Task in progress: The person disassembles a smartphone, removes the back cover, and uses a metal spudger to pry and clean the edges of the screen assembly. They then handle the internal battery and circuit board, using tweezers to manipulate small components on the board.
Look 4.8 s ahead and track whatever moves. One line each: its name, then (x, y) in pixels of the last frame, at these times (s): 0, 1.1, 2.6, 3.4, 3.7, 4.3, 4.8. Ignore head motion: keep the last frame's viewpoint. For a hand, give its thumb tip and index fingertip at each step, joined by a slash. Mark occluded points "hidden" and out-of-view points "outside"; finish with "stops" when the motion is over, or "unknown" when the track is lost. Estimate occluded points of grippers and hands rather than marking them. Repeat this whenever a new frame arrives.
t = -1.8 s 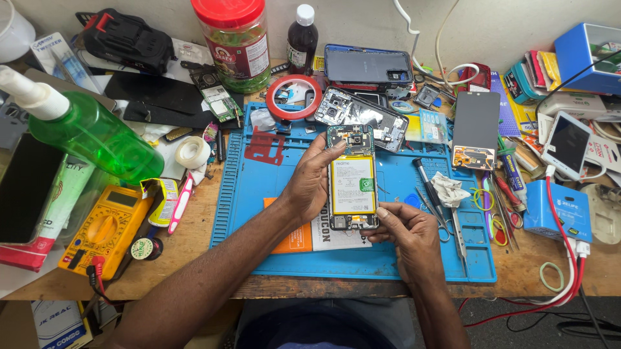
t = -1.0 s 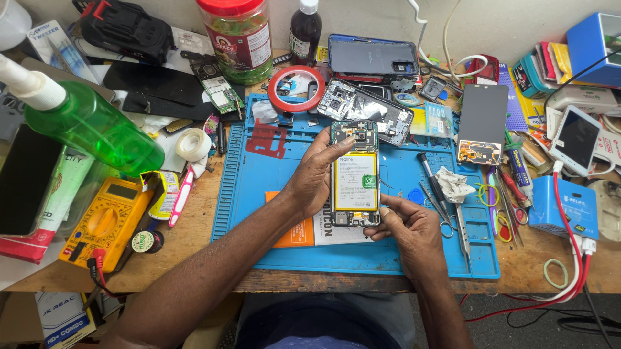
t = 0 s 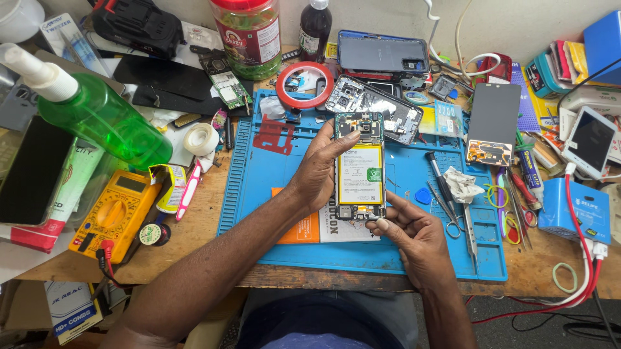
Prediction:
opened smartphone with yellow-edged battery: (360, 167) (355, 159) (337, 160) (295, 130) (298, 136) (319, 151) (347, 179)
left hand: (353, 134)/(359, 123) (317, 106)/(356, 122) (307, 127)/(362, 132) (224, 88)/(302, 69) (231, 96)/(306, 81) (291, 103)/(340, 107) (350, 140)/(380, 140)
right hand: (381, 223)/(382, 191) (370, 214)/(376, 187) (315, 207)/(355, 136) (430, 173)/(433, 156) (406, 146)/(408, 132) (408, 133)/(409, 130) (400, 154)/(408, 127)

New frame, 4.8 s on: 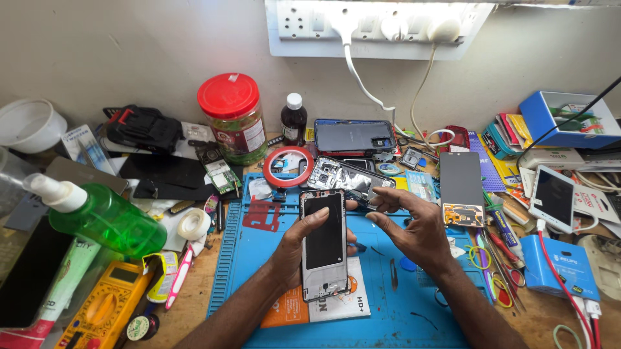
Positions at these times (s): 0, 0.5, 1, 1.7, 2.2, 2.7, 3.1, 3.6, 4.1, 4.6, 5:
opened smartphone with yellow-edged battery: (324, 244) (325, 247) (325, 247) (336, 273) (318, 283) stops
small circuit board: (369, 207) (366, 204) (363, 204) (378, 198) (349, 221) (346, 224) (345, 228) (343, 225) (352, 229) (336, 216) (344, 214)
left hand: (323, 209)/(353, 205) (317, 207)/(353, 207) (314, 211)/(352, 211) (358, 309)/(340, 243) (344, 224)/(349, 220) (340, 224)/(341, 228) (341, 226)/(340, 231) (344, 229)/(348, 226) (346, 234)/(353, 226) (336, 220)/(340, 217) (337, 215)/(339, 206)
right hand: (373, 216)/(376, 192) (371, 216)/(374, 192) (372, 216)/(373, 206) (386, 207)/(387, 201) (360, 232)/(360, 221) (359, 229)/(357, 221) (358, 231)/(357, 225) (366, 217)/(364, 219) (382, 202)/(383, 201) (426, 173)/(429, 159) (594, 224)/(598, 213)

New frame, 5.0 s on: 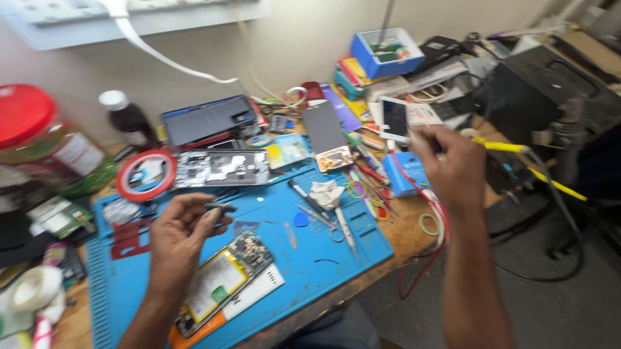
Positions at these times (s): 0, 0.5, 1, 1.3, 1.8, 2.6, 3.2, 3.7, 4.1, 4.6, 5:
small circuit board: (222, 207) (209, 209) (207, 205) (213, 208) (216, 206) (218, 209) (223, 209) (213, 210) (205, 208) (193, 229) (245, 121)
purple toothbrush: hidden hidden hidden hidden hidden (362, 170) (380, 180) (428, 132) (431, 209) (430, 219) outside
left hand: (214, 211)/(214, 201) (208, 213)/(208, 208) (207, 213)/(205, 208) (212, 216)/(212, 208) (215, 216)/(215, 207) (218, 216)/(217, 208) (221, 216)/(220, 206) (214, 202)/(212, 192) (214, 201)/(209, 194) (194, 236)/(190, 225) (247, 135)/(245, 129)
right hand: (415, 137)/(415, 127) (391, 174)/(387, 164) (378, 151)/(374, 144) (377, 175)/(366, 171) (368, 153)/(371, 144) (362, 177)/(374, 173) (375, 167)/(371, 142) (409, 127)/(408, 106) (416, 211)/(397, 189) (428, 220)/(409, 201) (523, 333)/(521, 290)

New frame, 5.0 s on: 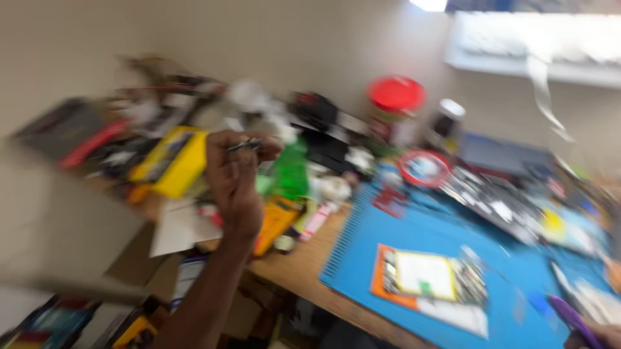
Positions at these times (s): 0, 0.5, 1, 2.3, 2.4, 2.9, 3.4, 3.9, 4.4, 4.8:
small circuit board: (245, 145) hidden hidden outside outside outside outside outside (94, 348) outside
purple toothbrush: (574, 322) (404, 165) hidden outside outside outside outside (90, 314) (113, 322) (112, 335)
left hand: (248, 156)/(246, 152) (346, 173)/(352, 151) (307, 164)/(305, 151) outside outside outside outside outside outside outside
right hand: (540, 306)/(532, 265) (398, 167)/(389, 168) (196, 267)/(183, 257) outside/(10, 325) outside outside outside (131, 328)/(89, 304) (151, 338)/(109, 322) (151, 339)/(111, 319)

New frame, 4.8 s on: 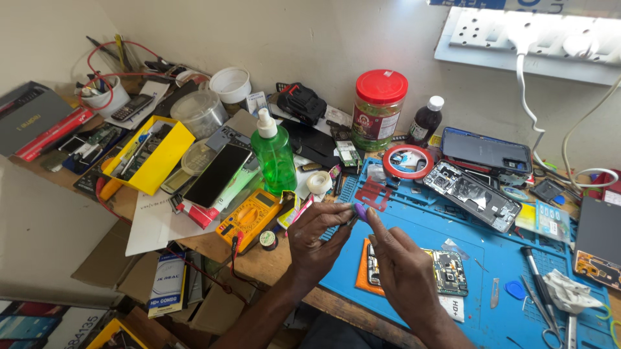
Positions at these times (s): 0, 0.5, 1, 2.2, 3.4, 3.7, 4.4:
small circuit board: (351, 212) (355, 206) (359, 213) (372, 226) (373, 225) (373, 221) (365, 222)
purple toothbrush: (365, 215) (405, 200) (361, 219) (403, 210) (394, 223) (377, 232) (383, 221)
left hand: (352, 223)/(352, 215) (349, 212)/(346, 209) (349, 209)/(349, 215) (364, 243)/(367, 239) (357, 238)/(355, 238) (362, 235)/(348, 228) (366, 228)/(360, 226)
right hand: (376, 240)/(375, 206) (403, 227)/(410, 192) (383, 236)/(377, 207) (409, 246)/(400, 212) (412, 249)/(405, 217) (395, 265)/(382, 234) (394, 250)/(391, 218)

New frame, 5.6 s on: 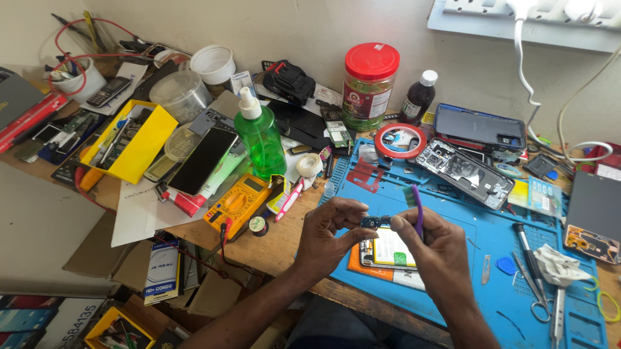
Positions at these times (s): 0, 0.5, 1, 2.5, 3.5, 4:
small circuit board: (376, 222) (379, 220) (383, 219) (437, 222) (419, 215) (445, 217)
purple toothbrush: (418, 213) (424, 218) (426, 215) (472, 233) (429, 217) (479, 215)
left hand: (371, 235)/(365, 211) (364, 223)/(362, 218) (375, 232)/(371, 215) (431, 236)/(430, 220) (423, 222)/(421, 215) (434, 218)/(436, 210)
right hand: (395, 224)/(393, 225) (398, 228)/(395, 214) (398, 227)/(395, 220) (451, 231)/(454, 221) (439, 242)/(444, 207) (481, 240)/(488, 203)

